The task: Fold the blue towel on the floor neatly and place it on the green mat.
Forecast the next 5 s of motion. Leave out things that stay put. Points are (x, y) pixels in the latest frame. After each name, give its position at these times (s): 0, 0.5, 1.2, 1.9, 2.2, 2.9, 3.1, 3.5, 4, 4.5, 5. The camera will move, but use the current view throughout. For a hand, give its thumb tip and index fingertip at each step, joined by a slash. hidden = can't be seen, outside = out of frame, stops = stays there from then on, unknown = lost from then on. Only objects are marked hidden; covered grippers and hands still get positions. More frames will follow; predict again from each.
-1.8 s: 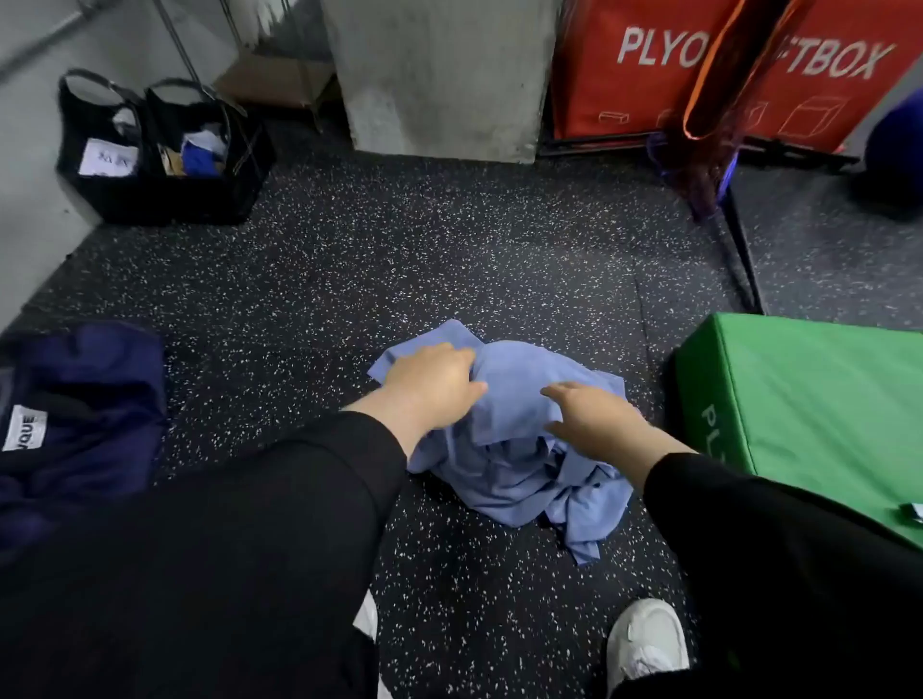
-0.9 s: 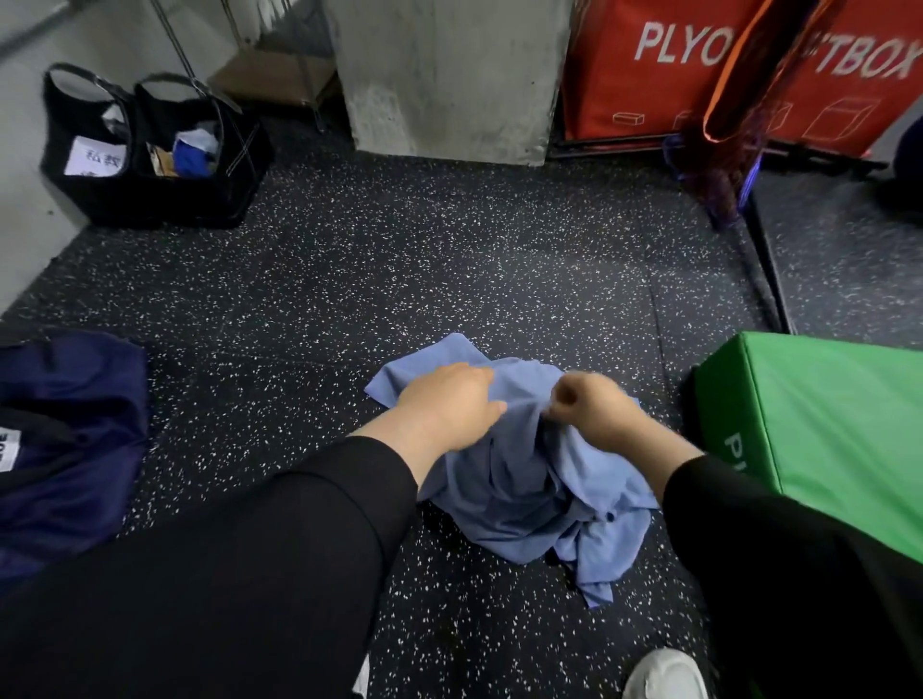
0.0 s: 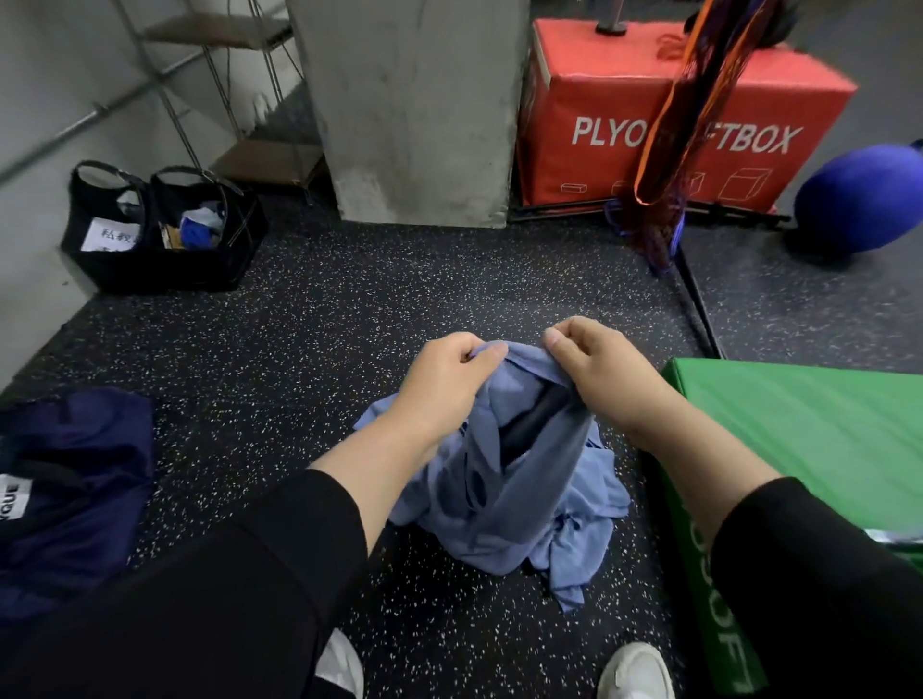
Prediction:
blue towel: (519, 444) (509, 432) (498, 436) (499, 430) (513, 421) (488, 412) (501, 408) (503, 435) (502, 388) (486, 418) (489, 417)
left hand: (503, 342)/(483, 376) (474, 344)/(463, 372) (452, 348)/(462, 359) (439, 360)/(445, 372) (490, 321)/(473, 350) (421, 288)/(398, 316) (470, 309)/(460, 291) (499, 344)/(479, 368) (468, 332)/(468, 295) (452, 325)/(439, 347) (398, 319)/(394, 337)
right hand: (539, 334)/(546, 354) (540, 359)/(568, 369) (548, 370)/(566, 376) (546, 351)/(540, 366) (521, 354)/(534, 371) (560, 359)/(556, 367) (550, 351)/(536, 354) (525, 356)/(523, 357) (548, 355)/(528, 360) (543, 375)/(536, 377) (514, 372)/(543, 390)

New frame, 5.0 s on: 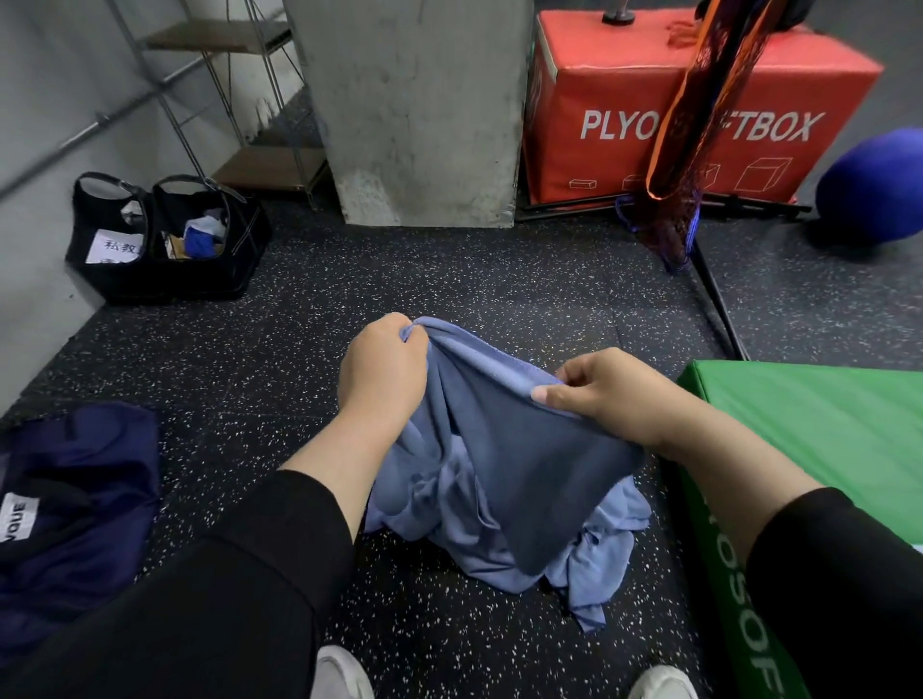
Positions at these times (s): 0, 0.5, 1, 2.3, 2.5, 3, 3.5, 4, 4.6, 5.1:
blue towel: (502, 440) (508, 446) (506, 433) (516, 446) (518, 447) (530, 447) (500, 471) (541, 478) (518, 446) (539, 427)
left hand: (402, 334)/(398, 354) (440, 355)/(443, 365) (500, 348)/(481, 385) (527, 371)/(525, 358) (527, 363)/(527, 363) (513, 390)/(510, 401) (512, 392)/(492, 410) (438, 437)/(415, 447) (357, 409)/(387, 401) (388, 357)/(391, 375)
right hand: (529, 391)/(560, 408) (547, 349)/(560, 376) (538, 368)/(528, 375) (543, 356)/(541, 365) (541, 356)/(532, 368) (550, 366)/(543, 364) (556, 414)/(562, 409) (661, 389)/(646, 392) (692, 394)/(674, 388) (719, 382)/(696, 373)

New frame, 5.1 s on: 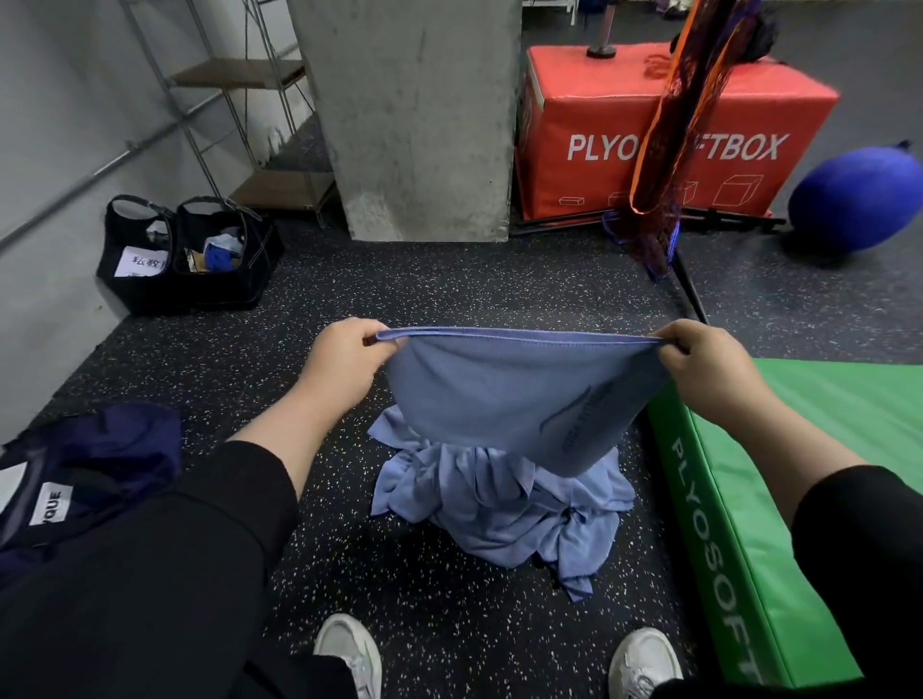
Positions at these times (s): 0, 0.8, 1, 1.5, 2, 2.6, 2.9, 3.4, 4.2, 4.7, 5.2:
blue towel: (519, 392) (449, 446) (455, 440) (516, 417) (508, 410) (513, 378) (502, 414) (499, 403) (508, 403) (487, 411) (500, 413)
left hand: (395, 335)/(397, 350) (508, 350)/(496, 354) (501, 339)/(483, 347) (511, 374)/(499, 378) (414, 381)/(393, 392) (413, 314)/(404, 330) (474, 315)/(468, 339) (513, 333)/(516, 346) (501, 375)/(496, 337) (491, 354)/(450, 357) (470, 336)/(470, 331)
right hand: (667, 353)/(650, 348) (499, 373)/(500, 344) (497, 356)/(512, 367) (514, 344)/(523, 358) (594, 318)/(596, 331) (612, 313)/(606, 336) (546, 343)/(542, 362) (525, 332)/(501, 342) (529, 327)/(511, 334) (526, 345)/(541, 352) (518, 344)/(546, 361)

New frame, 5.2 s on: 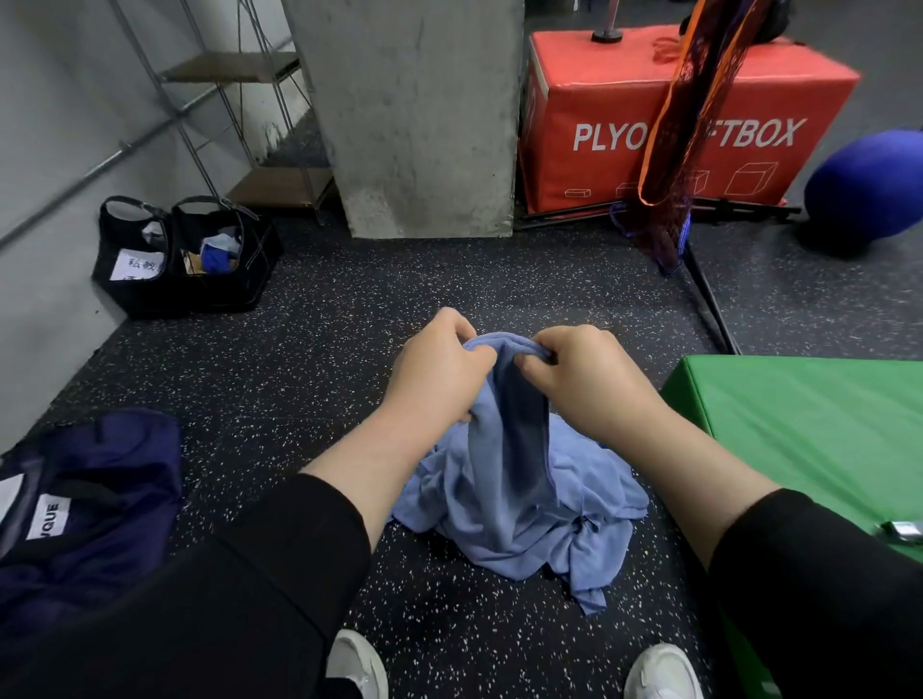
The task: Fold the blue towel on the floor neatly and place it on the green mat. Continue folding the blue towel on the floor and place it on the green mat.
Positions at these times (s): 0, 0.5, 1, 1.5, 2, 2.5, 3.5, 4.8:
blue towel: (509, 432) (497, 408) (504, 434) (516, 409) (549, 406) (587, 414) (758, 394) (790, 401)
left hand: (475, 348)/(475, 342) (466, 321)/(481, 293) (545, 392)/(530, 365) (514, 465)/(507, 435) (453, 459)/(450, 458) (494, 405)/(500, 404) (680, 395)/(683, 393) (522, 402)/(515, 406)
right hand: (528, 356)/(559, 376) (532, 351)/(528, 358) (520, 343)/(522, 321) (596, 294)/(588, 295) (677, 330)/(671, 326) (728, 408)/(719, 396) (873, 393)/(867, 382) (584, 423)/(584, 416)

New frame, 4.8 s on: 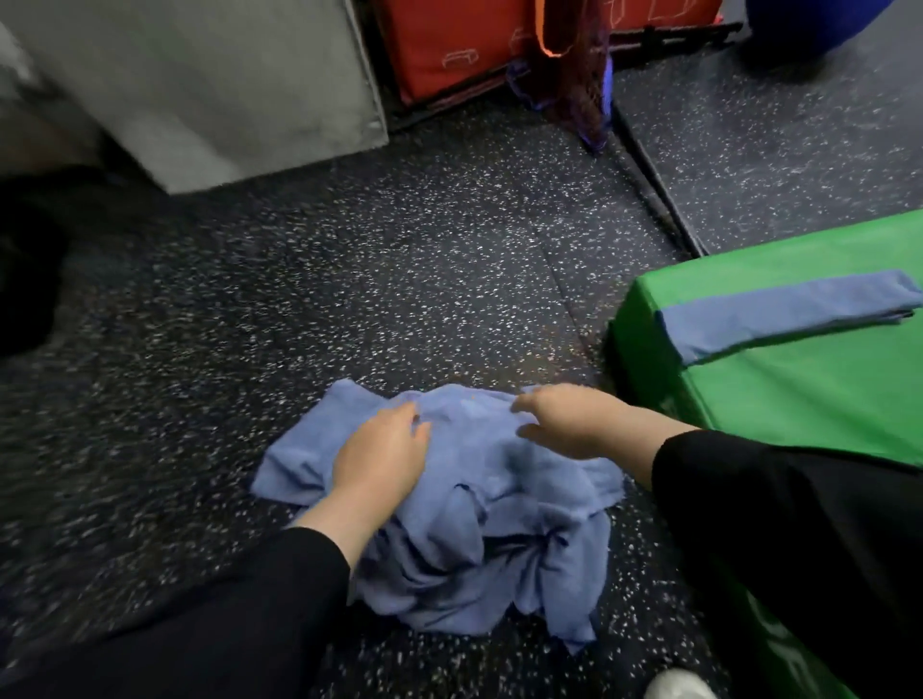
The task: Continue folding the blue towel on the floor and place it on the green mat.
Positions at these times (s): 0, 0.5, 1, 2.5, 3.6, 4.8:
blue towel: (469, 454) (405, 515) (399, 648) outside outside outside
left hand: (422, 424)/(417, 426) (366, 558)/(357, 548) (268, 562)/(288, 526) (304, 607)/(337, 536) (143, 567)/(216, 603) (185, 598)/outside
right hand: (519, 425)/(519, 408) (442, 519)/(457, 504) (410, 452)/(448, 463) (262, 566)/(353, 512) (219, 586)/(215, 560) (298, 439)/(306, 444)

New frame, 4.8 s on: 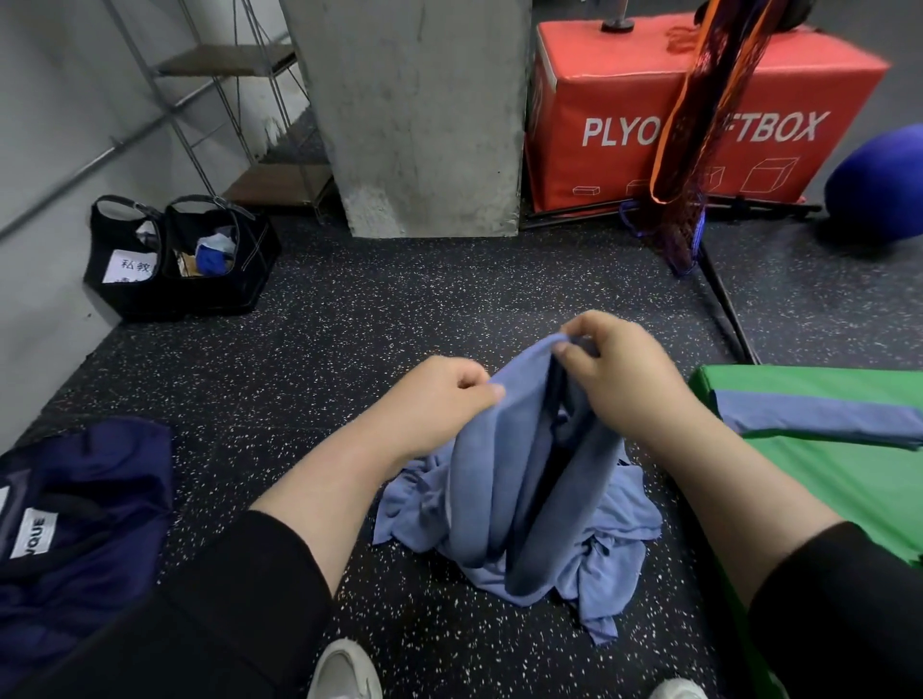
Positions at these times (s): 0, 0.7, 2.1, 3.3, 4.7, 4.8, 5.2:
blue towel: (526, 461) (522, 473) (502, 466) (542, 450) (513, 399) (502, 405) (496, 426)
left hand: (502, 388)/(473, 414) (500, 399)/(469, 420) (528, 363)/(534, 375) (472, 436)/(462, 436) (370, 311)/(382, 311) (383, 305)/(399, 305) (458, 311)/(477, 308)
right hand: (558, 342)/(560, 345) (546, 357)/(544, 362) (534, 371)/(522, 397) (625, 359)/(605, 359) (702, 336)/(674, 335) (697, 348)/(670, 352) (619, 366)/(620, 328)

